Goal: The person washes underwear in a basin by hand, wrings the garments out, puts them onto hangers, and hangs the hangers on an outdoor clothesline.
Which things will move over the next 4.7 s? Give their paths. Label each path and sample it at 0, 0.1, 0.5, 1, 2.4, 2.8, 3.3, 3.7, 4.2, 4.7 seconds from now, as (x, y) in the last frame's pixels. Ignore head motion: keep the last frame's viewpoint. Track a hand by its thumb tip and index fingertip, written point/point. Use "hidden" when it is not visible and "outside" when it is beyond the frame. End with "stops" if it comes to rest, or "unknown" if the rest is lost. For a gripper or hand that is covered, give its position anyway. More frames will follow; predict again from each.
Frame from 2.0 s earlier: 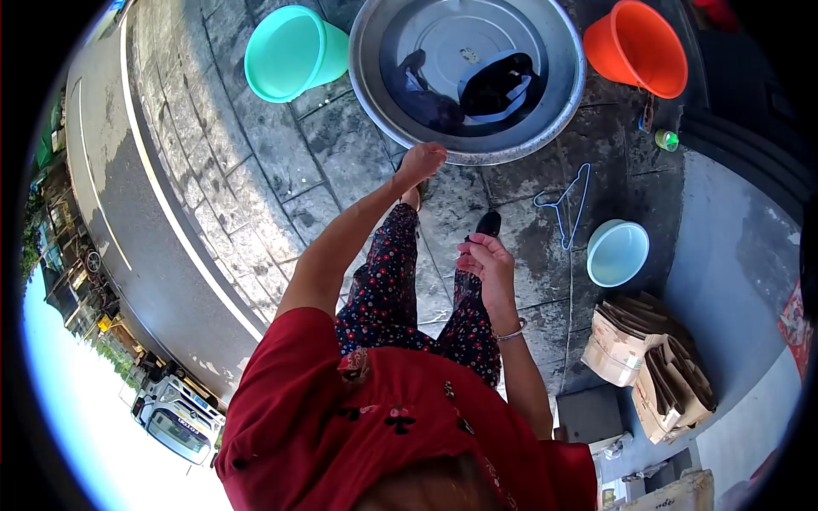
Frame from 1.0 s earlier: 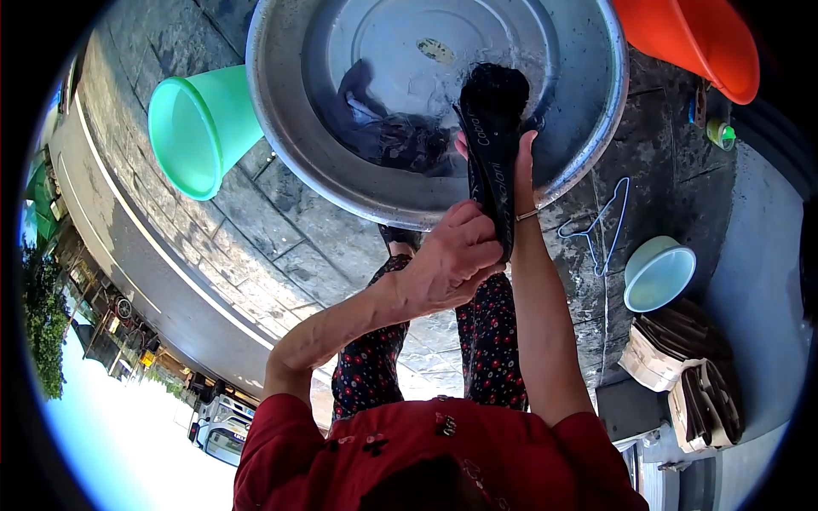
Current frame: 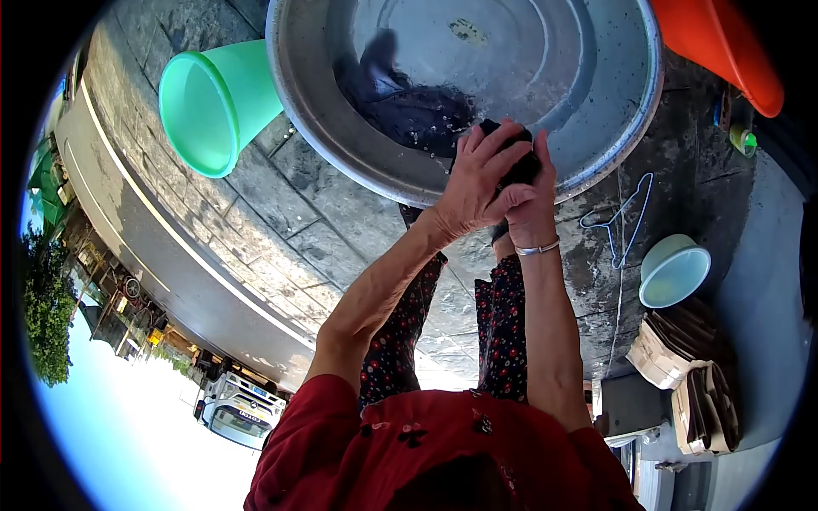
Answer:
black underwear with lettered waistband: (514, 156) (520, 155) (459, 127) (445, 115) (507, 90) (496, 149) (517, 190) (512, 240) (513, 417) (527, 119)
gray-purple underwear: (403, 105) (403, 105) (378, 74) (405, 110) (427, 61) (467, 118) (441, 134) (392, 165) (414, 115) (468, 17)
left hand: (527, 173)/(526, 146) (519, 181)/(521, 147) (397, 98)/(400, 89) (425, 69)/(425, 69) (456, 92)/(472, 80) (468, 187)/(495, 162) (456, 209)/(483, 127) (335, 245)/(526, 18) (383, 52)/(500, 31) (505, 58)/(451, 7)
right hand: (552, 134)/(509, 128) (555, 132)/(520, 122) (511, 134)/(507, 133) (486, 115)/(483, 123) (516, 118)/(511, 128) (538, 102)/(479, 93) (580, 159)/(490, 146) (552, 252)/(445, 173) (566, 358)/(431, 250) (399, 175)/(435, 146)

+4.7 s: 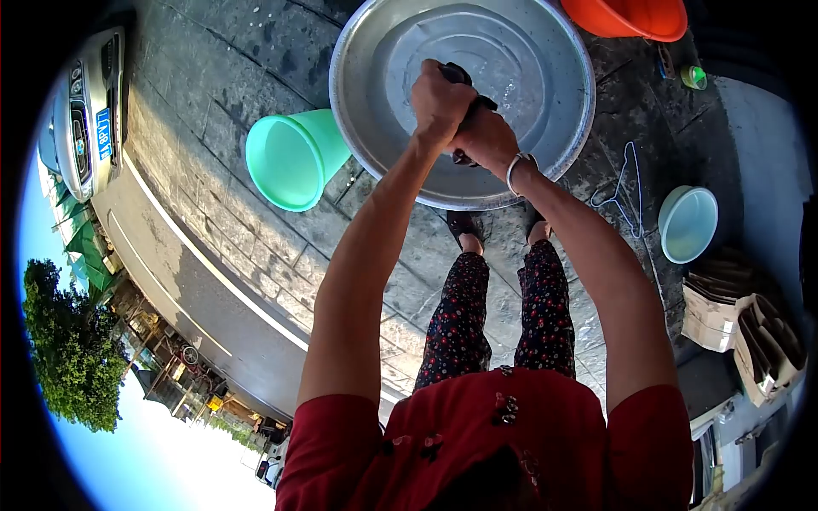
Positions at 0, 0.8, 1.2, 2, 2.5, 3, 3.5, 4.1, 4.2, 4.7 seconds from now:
black underwear with lettered waistband: (478, 107) (421, 255) (489, 310) (462, 156) (432, 309) (318, 469) (358, 298) (210, 316) (149, 400) (206, 507)
gray-purple underwear: (454, 77) (354, 176) (433, 233) (428, 118) (353, 217) (181, 455) (121, 360) (89, 244) (53, 345) hidden
left hand: (469, 91)/(444, 76) (324, 201)/(400, 44) (416, 170)/(423, 139) (423, 77)/(421, 74) (316, 99)/(351, 105) unknown
right hand: (441, 145)/(454, 136) (477, 241)/(381, 304) (529, 351)/(428, 299) (433, 189)/(447, 168) (365, 362)/(351, 240) (270, 475)/(259, 429) (303, 302)/(328, 241) (212, 364)/(240, 302) (194, 435)/(189, 367) unknown

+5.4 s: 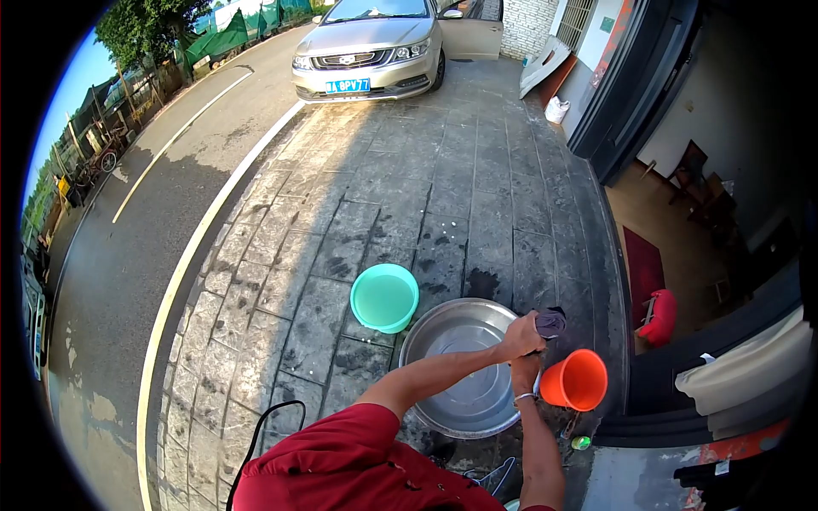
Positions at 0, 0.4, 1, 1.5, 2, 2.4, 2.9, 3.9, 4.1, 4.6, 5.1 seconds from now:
black underwear with lettered waistband: (534, 347) (522, 350) (530, 372) (527, 387) (506, 368) (505, 358) (483, 356) (460, 393) (453, 415) (473, 510) outside
gray-purple underwear: (550, 323) (533, 320) (563, 341) (529, 350) (515, 352) (509, 344) (490, 367) (450, 409) (436, 439) (415, 510) outside
left hand: (540, 344)/(538, 323) (529, 341)/(522, 329) (567, 364)/(551, 317) (528, 308)/(544, 331) (545, 326)/(531, 337) (521, 320)/(518, 332) (474, 321)/(480, 332) (465, 398)/(467, 390) (452, 409)/(459, 406) (442, 508)/(461, 494) outside
right hand: (511, 349)/(516, 351) (503, 358)/(515, 353) (572, 363)/(543, 340) (552, 388)/(512, 367) (491, 368)/(490, 367) (490, 361)/(492, 362) (470, 365)/(477, 364) (443, 414)/(465, 405) (446, 432)/(449, 419) outside outside

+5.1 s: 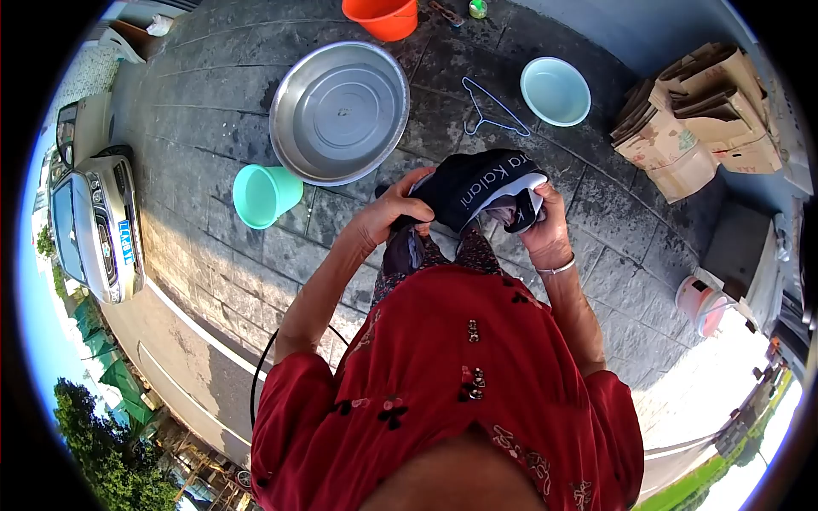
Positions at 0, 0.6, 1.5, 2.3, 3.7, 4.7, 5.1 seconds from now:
black underwear with lettered waistband: (479, 185) (492, 185) (553, 171) (583, 166) (546, 27) (602, 69) (606, 75)
gray-purple underwear: (403, 253) (438, 249) (457, 233) (420, 155) hidden (473, 213) (476, 140)
left hand: (429, 213)/(434, 174) (450, 194)/(467, 138) (449, 169)/(454, 160) (396, 128)/(402, 122) outside (492, 164)/(488, 138) (500, 68)/(497, 71)
right hand: (537, 182)/(523, 166) (552, 213)/(552, 194) (623, 180)/(621, 156) (673, 123)/(667, 80) (643, 6)/(665, 13) (656, 73)/(639, 56) (671, 81)/(654, 66)

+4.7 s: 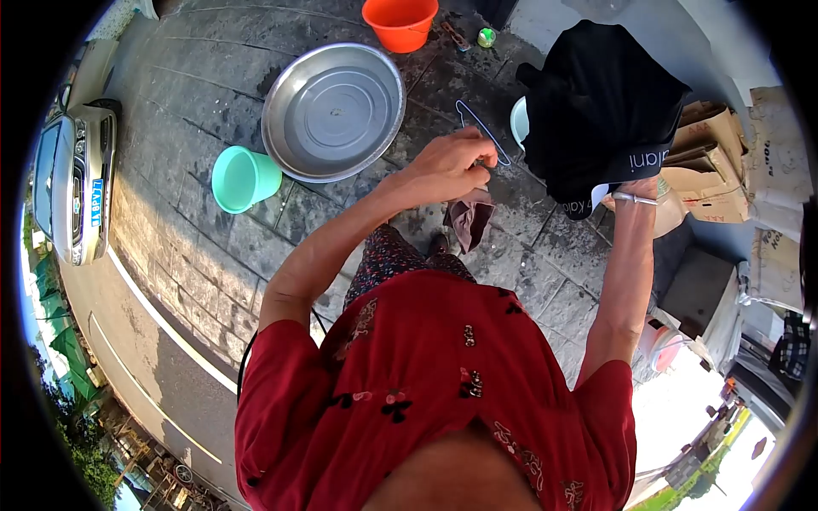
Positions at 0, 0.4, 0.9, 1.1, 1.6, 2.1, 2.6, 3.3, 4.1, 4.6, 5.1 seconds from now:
black underwear with lettered waistband: (598, 112) (603, 118) (598, 92) (575, 80) (555, 190) (497, 166) (590, 170) (562, 123) (585, 199) (604, 193) (684, 119)
gray-purple underwear: (469, 217) (489, 152) (437, 51) (458, 64) (405, 90) (504, 121) (529, 128) (527, 141) (510, 141) (525, 92) (690, 41)
left hand: (495, 176)/(493, 153) (524, 95)/(518, 97) (484, 7)/(486, 12) outside (409, 42)/(402, 55) (471, 90)/(476, 100) (459, 122)/(453, 116) (404, 99)/(401, 88) (412, 76)/(434, 81) (403, 29)/(409, 27) unknown
right hand: (645, 122)/(633, 106) (656, 130)/(644, 116) (709, 151)/(699, 131) (675, 138)/(660, 101) (544, 168)/(551, 135) (576, 123)/(567, 116) (606, 129)/(600, 113) (627, 169)/(620, 157) (663, 163)/(650, 155) (658, 150)/(654, 137) (755, 114)/(752, 97)

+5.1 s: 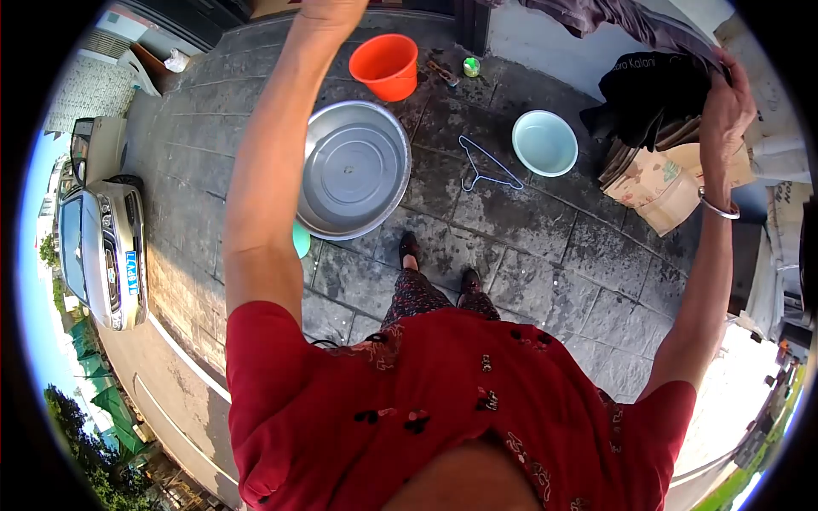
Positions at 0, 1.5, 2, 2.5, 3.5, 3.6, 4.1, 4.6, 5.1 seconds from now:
black underwear with lettered waistband: (649, 100) (531, 156) (624, 178) (606, 209) (577, 254) (559, 276) (562, 296) (500, 342) (509, 297)
gray-purple underwear: (613, 18) (591, 117) (571, 104) (581, 149) (587, 204) (582, 239) (562, 328) hidden hidden
blue wire hanger: (486, 166) (486, 166) (486, 166) (486, 166) (486, 166) (486, 166) (486, 166) (490, 135) (429, 113)
left hand: outside (560, 67)/(555, 71) (636, 5)/(614, 9) unknown
right hand: (716, 61)/(707, 43) (644, 91)/(647, 87) (609, 97)/(632, 100) unknown

